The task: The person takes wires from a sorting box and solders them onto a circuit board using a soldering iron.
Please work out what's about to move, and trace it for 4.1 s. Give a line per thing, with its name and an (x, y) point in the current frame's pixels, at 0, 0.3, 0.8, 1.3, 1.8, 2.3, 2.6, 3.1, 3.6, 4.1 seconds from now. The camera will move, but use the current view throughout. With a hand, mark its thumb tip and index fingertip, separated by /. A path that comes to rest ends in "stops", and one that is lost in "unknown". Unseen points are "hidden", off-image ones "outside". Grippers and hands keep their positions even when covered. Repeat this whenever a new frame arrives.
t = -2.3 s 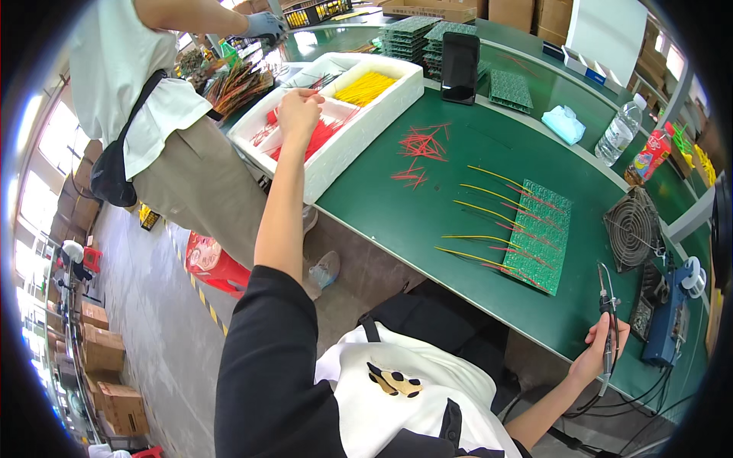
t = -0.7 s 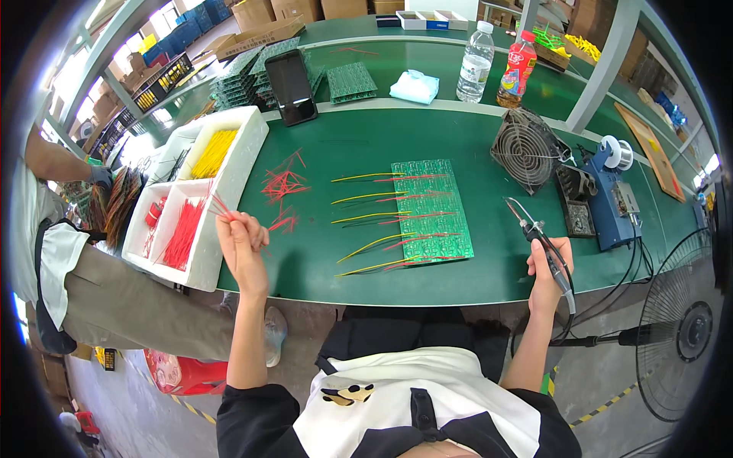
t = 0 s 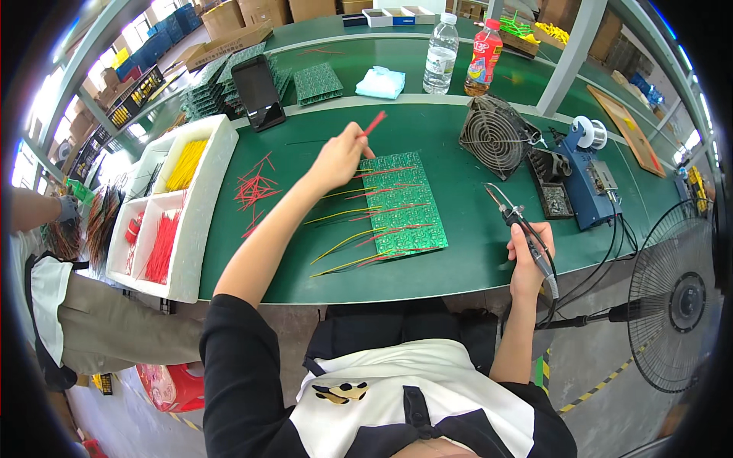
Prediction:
soldering iron: (522, 229) (526, 220) (537, 180) (497, 171) (532, 201) (532, 195) (532, 191) (490, 168) (450, 191) (447, 196)
bunch of red wires: (372, 126) (372, 134) (333, 148) (343, 160) (333, 165) (334, 170) (340, 168) (339, 167) (337, 176) (340, 176)
left hand: (361, 136)/(358, 138) (366, 148)/(362, 147) (340, 165)/(340, 169) (345, 181)/(343, 181) (341, 184)/(343, 184) (343, 187)/(343, 187) (346, 187)/(346, 187) (347, 188)/(347, 188) (346, 193)/(347, 190) (346, 194)/(347, 191)
right hand: (517, 224)/(525, 229) (525, 222)/(530, 226) (541, 182)/(543, 189) (497, 168)/(501, 174) (530, 199)/(534, 205) (526, 197)/(534, 201) (529, 194)/(536, 196) (494, 172)/(498, 170) (456, 190)/(463, 192) (449, 194)/(459, 197)

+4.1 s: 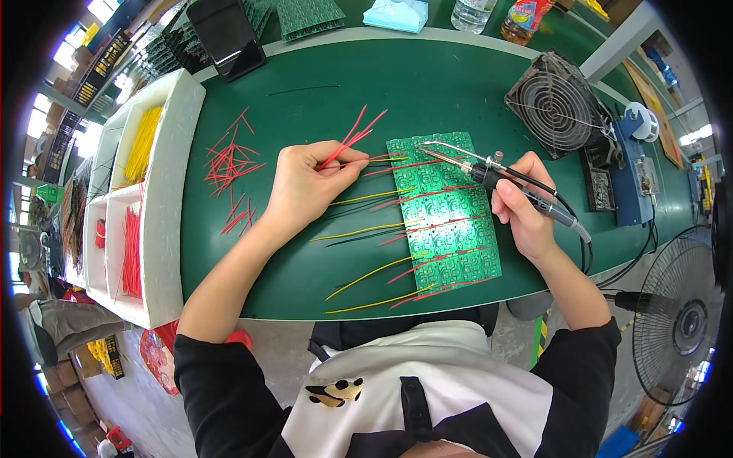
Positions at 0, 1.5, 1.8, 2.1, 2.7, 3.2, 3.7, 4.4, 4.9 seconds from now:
soldering iron: (497, 182) (493, 181) (494, 181) (495, 178) (499, 176) (529, 172) (586, 213) (581, 213) (576, 206)
bunch of red wires: (347, 140) (352, 144) (353, 144) (351, 142) (352, 136) (339, 119) (330, 110) (326, 122) (310, 114)
left hand: (356, 166)/(357, 160) (356, 166)/(358, 158) (356, 165)/(357, 159) (357, 164)/(358, 160) (357, 160)/(356, 158) (330, 131)/(340, 120) (329, 140)/(336, 152) (342, 145)/(336, 150) (323, 139)/(325, 136)
right hand: (502, 182)/(510, 184) (499, 182)/(504, 182) (501, 182)/(505, 182) (501, 179)/(508, 180) (505, 176)/(510, 177) (526, 179)/(534, 177) (588, 218)/(588, 220) (588, 216)/(584, 221) (584, 212)/(581, 218)

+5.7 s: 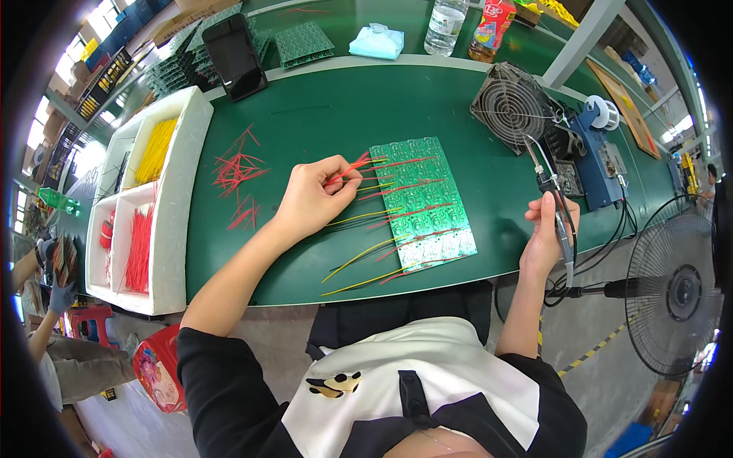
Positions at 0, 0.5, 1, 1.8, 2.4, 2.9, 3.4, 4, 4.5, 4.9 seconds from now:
soldering iron: (552, 194) (512, 190) (460, 212) (459, 211) (459, 212) (462, 211) (492, 204) (489, 199) (460, 212) (458, 213)
bunch of red wires: (350, 167) (346, 159) (343, 161) (345, 160) (348, 161) (346, 163) (347, 164) (344, 157) (343, 164) (333, 162)
left hand: (352, 183)/(349, 183) (352, 189)/(347, 191) (352, 191)/(347, 191) (352, 188)/(349, 189) (348, 186)/(348, 187) (348, 185)/(349, 184) (351, 180)/(353, 179) (346, 171)/(344, 165) (351, 178)/(355, 174) (346, 179)/(350, 178)
right hand: (549, 194)/(553, 199) (514, 194)/(518, 194) (463, 213)/(473, 216) (462, 215)/(471, 217) (461, 215)/(472, 217) (464, 215)/(475, 215) (492, 207)/(500, 208) (487, 204)/(496, 204) (460, 214)/(471, 218) (460, 214)/(471, 218)

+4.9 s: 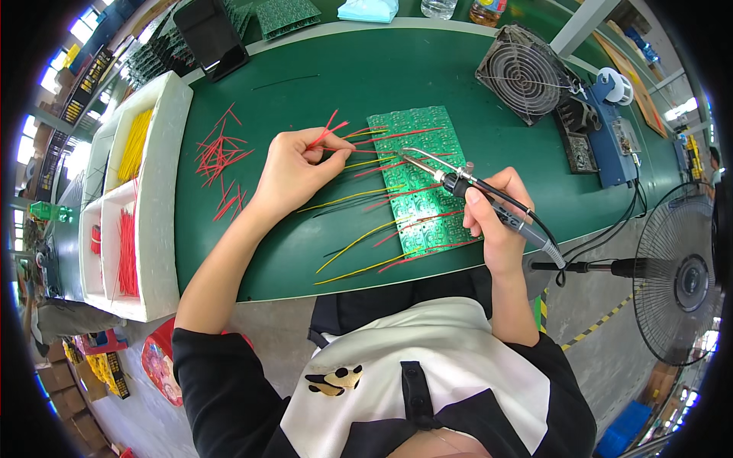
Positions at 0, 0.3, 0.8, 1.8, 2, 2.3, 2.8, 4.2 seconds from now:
soldering iron: (467, 189) (472, 187) (468, 188) (468, 189) (472, 189) (479, 188) (566, 182) (557, 178)
bunch of red wires: (324, 135) (324, 135) (326, 137) (326, 137) (326, 138) (324, 138) (278, 102) (359, 146)
left hand: (340, 154)/(344, 152) (340, 154)/(345, 152) (343, 154)/(346, 151) (340, 154)/(345, 152) (340, 156)/(344, 152) (341, 154)/(345, 150) (302, 107)/(311, 117) (360, 151)/(358, 145)
right hand: (470, 191)/(482, 195) (475, 189)/(486, 194) (471, 192)/(483, 196) (473, 191)/(485, 197) (477, 190)/(487, 195) (484, 192)/(494, 194) (567, 182)/(566, 189) (560, 181)/(561, 187)

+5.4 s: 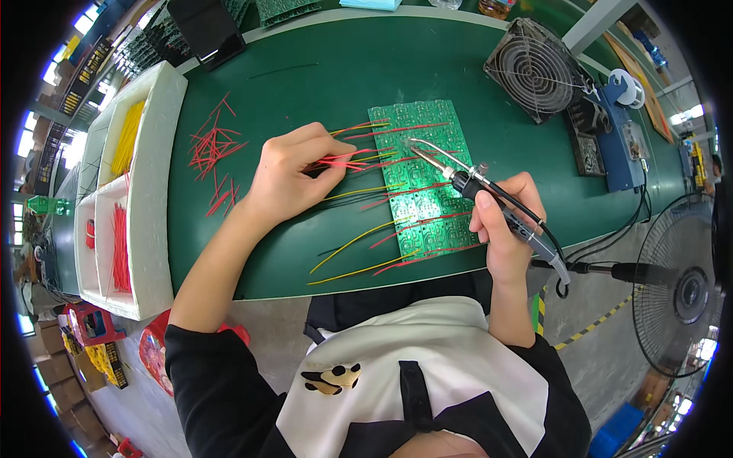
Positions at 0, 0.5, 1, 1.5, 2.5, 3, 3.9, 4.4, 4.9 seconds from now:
soldering iron: (475, 189) (471, 191) (472, 190) (473, 192) (476, 193) (474, 194) (476, 192) (486, 190) (569, 198)
right hand: (479, 194)/(493, 198) (474, 196)/(488, 200) (476, 195)/(489, 198) (477, 198)/(491, 201) (482, 197)/(495, 201) (483, 195)/(494, 202) (481, 195)/(493, 199) (493, 195)/(502, 198) (579, 203)/(582, 208)

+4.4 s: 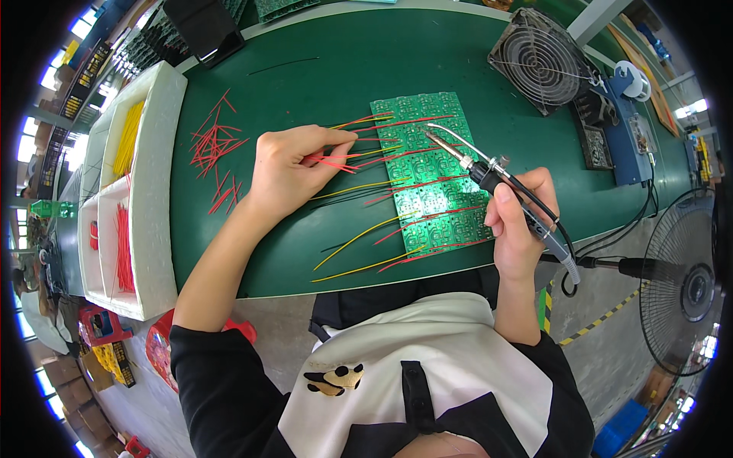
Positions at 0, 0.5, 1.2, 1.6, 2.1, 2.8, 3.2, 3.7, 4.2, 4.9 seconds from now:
soldering iron: (494, 183) (578, 191) (630, 215) (591, 201) (481, 186) (478, 184) (478, 184) (481, 184) (477, 185) (497, 182)
right hand: (501, 188)/(509, 191) (588, 197)/(590, 202) (631, 216)/(629, 223) (594, 203)/(597, 207) (484, 190)/(498, 194) (483, 190)/(497, 196) (482, 189)/(496, 196) (487, 187)/(499, 193) (484, 189)/(496, 197) (505, 190)/(515, 189)

